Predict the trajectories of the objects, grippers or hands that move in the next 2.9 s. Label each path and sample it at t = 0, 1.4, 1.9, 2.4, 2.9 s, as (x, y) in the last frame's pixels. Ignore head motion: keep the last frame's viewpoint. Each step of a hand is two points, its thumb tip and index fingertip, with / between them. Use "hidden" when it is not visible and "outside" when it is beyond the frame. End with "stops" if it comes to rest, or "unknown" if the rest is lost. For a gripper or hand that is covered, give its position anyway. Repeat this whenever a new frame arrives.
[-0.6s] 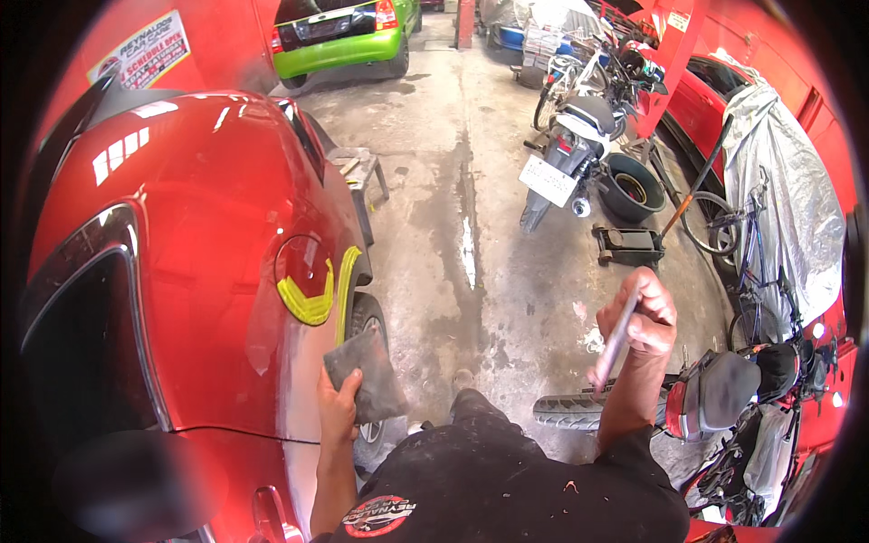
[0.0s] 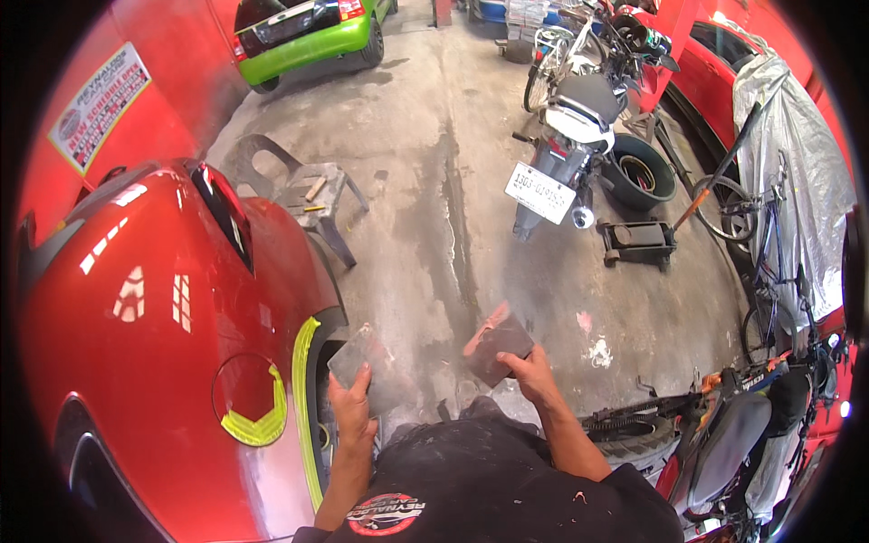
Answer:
gray metal putty spreader: (364, 367) (346, 202) (399, 215) (417, 271) (440, 283)
metal putty spreader with pink filler: (497, 345) (398, 162) (366, 215) (391, 253) (438, 250)
left hand: (365, 366)/(354, 352) (341, 203)/(318, 208) (397, 212)/(391, 216) (387, 286)/(367, 301) (417, 295)/(398, 305)
right hand: (502, 353)/(501, 342) (413, 161)/(391, 164) (373, 209)/(371, 222) (391, 251)/(385, 262) (444, 243)/(455, 249)

